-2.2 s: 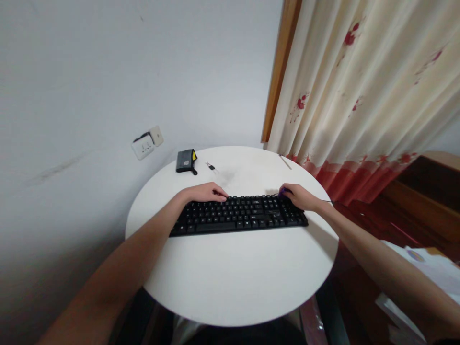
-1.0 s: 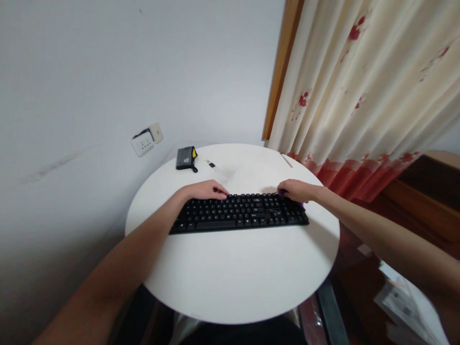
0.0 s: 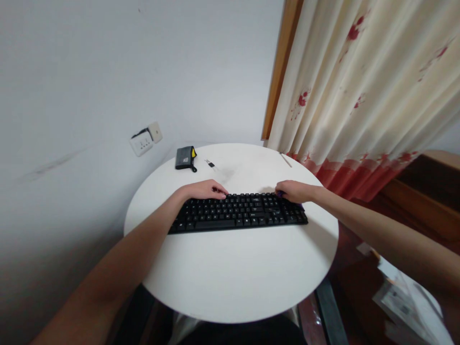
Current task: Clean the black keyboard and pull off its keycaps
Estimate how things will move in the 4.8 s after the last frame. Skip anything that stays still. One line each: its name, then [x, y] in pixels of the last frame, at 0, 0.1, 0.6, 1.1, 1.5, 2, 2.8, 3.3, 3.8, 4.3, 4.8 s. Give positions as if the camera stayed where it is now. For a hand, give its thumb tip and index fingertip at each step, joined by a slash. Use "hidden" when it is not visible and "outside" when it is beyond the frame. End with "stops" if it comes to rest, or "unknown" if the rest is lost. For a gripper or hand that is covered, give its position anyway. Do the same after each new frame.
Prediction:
purple cleaning cloth: [283, 194] [285, 194] [283, 193] [287, 195] [304, 201] [310, 201] [317, 220] [323, 190] [284, 157] [275, 158] [275, 158]
right hand: [284, 196]/[279, 197] [285, 195]/[281, 198] [284, 194]/[279, 197] [286, 194]/[282, 198] [296, 194]/[292, 197] [300, 196]/[299, 198] [317, 212]/[307, 210] [318, 180]/[314, 179] [287, 147]/[284, 144] [270, 161]/[274, 161] [247, 174]/[249, 169]

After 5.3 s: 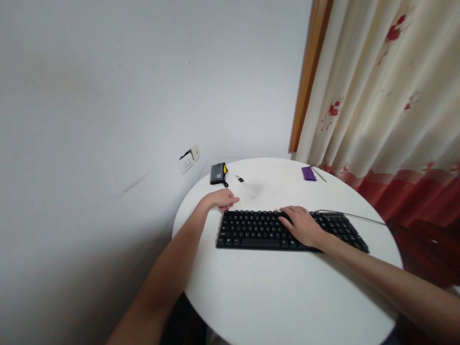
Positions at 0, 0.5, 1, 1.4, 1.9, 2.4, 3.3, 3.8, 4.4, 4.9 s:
black keyboard: [287, 230] [308, 228] [312, 233] [314, 232] [313, 233] [317, 240] [321, 243] stops
wire keycap puller with black handle: [241, 179] [239, 179] [242, 184] [271, 184] [281, 189] [275, 192] [260, 210] [257, 210] [252, 216] [255, 210]
left hand: [243, 201]/[231, 207] [244, 187]/[242, 183] [246, 185]/[245, 187] [262, 189]/[261, 192] [266, 227]/[273, 220] [266, 230]/[274, 229] [247, 227]/[251, 225] stops
right hand: [280, 217]/[278, 212] [299, 216]/[295, 210] [298, 208]/[296, 211] [268, 184]/[267, 190] [275, 189]/[276, 197] [270, 191]/[270, 201] [255, 213]/[259, 221] [253, 214]/[256, 223] [250, 221]/[252, 225] [253, 213]/[256, 222]

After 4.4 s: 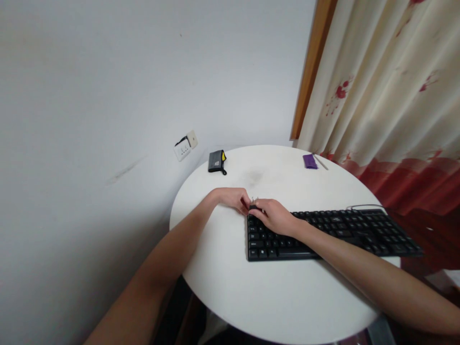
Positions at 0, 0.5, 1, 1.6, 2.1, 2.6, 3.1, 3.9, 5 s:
wire keycap puller with black handle: [253, 206] [257, 200] [269, 188] [280, 182] [279, 183] [276, 185] [275, 186] [268, 194] [267, 196]
black keycap: [250, 216] [252, 213] [258, 199] [267, 193] [246, 176] [236, 178] [236, 179] [250, 183] [236, 178]
left hand: [247, 218]/[249, 217] [247, 218]/[252, 216] [257, 206]/[261, 202] [268, 197]/[272, 194] [249, 180]/[250, 176] [238, 182]/[238, 178] [238, 182]/[238, 178] [252, 186]/[254, 185] [239, 182]/[239, 178]
right hand: [251, 212]/[253, 216] [254, 203]/[257, 212] [264, 189]/[263, 198] [274, 182]/[272, 188] [274, 183]/[272, 190] [271, 186]/[269, 194] [270, 187]/[268, 195] [265, 196]/[266, 205] [263, 199]/[265, 207]

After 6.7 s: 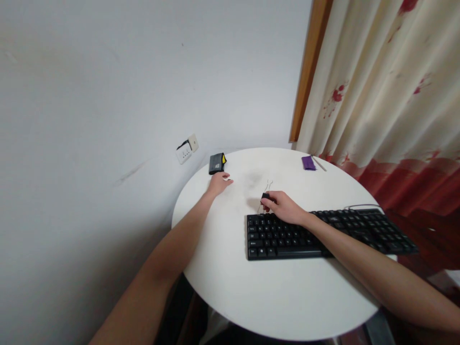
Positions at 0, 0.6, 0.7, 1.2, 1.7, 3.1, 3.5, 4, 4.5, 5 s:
wire keycap puller with black handle: [265, 196] [264, 199] [263, 200] [261, 205] [264, 198] [271, 190] [277, 185] stops
black keycap: hidden hidden hidden [261, 215] [263, 213] [265, 206] [266, 196] [268, 196] [271, 199] [239, 180]
left hand: [233, 180]/[231, 177] [256, 216]/[262, 214] [253, 219]/[261, 216] [258, 221]/[261, 215] [262, 221]/[259, 215] [264, 210]/[264, 209] [266, 201]/[269, 194] [268, 200]/[273, 197] [271, 202]/[275, 200] [240, 183]/[240, 181]
right hand: [262, 200]/[264, 208] [262, 203]/[265, 212] [262, 204]/[265, 213] [260, 210]/[261, 216] [261, 202]/[265, 212] [267, 192]/[267, 203] [272, 186]/[270, 194] stops

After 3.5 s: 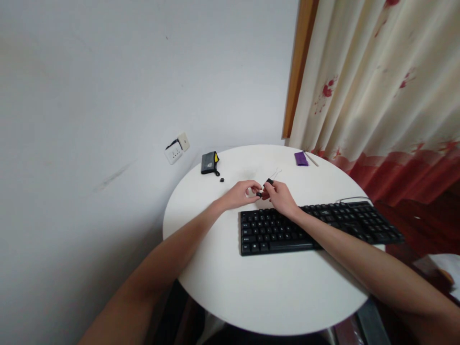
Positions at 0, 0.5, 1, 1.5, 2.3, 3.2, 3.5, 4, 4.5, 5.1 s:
black keycap: [259, 194] [261, 194] [264, 196] [232, 179] stops
left hand: [259, 198]/[262, 191] [261, 197]/[266, 194] [264, 200]/[268, 197] [233, 181]/[234, 179] [229, 181]/[229, 174] [229, 181]/[226, 166] [228, 181]/[225, 166] [220, 175]/[220, 163] [235, 176]/[240, 176] [254, 198]/[257, 200]

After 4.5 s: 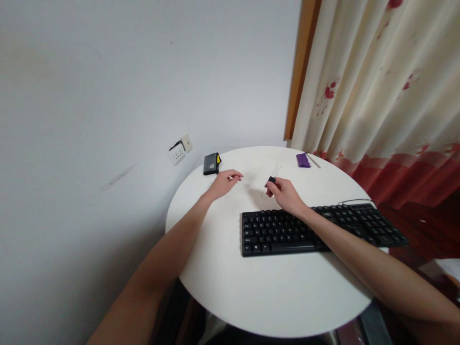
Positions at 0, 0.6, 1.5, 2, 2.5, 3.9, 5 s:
wire keycap puller with black handle: [272, 180] [268, 186] [262, 199] [262, 196] [264, 192] [275, 181] [275, 180]
black keycap: hidden hidden [263, 211] [263, 211] [264, 207] [266, 194] [247, 177]
left hand: [237, 177]/[242, 178] [256, 199]/[259, 201] [261, 217]/[258, 212] [264, 218]/[258, 212] [263, 215]/[263, 212] [265, 198]/[269, 194] [249, 181]/[248, 178]
right hand: [268, 183]/[266, 190] [265, 189]/[267, 197] [261, 206]/[268, 212] [259, 200]/[263, 209] [259, 194]/[264, 205] [269, 181]/[269, 189] [270, 181]/[268, 190]

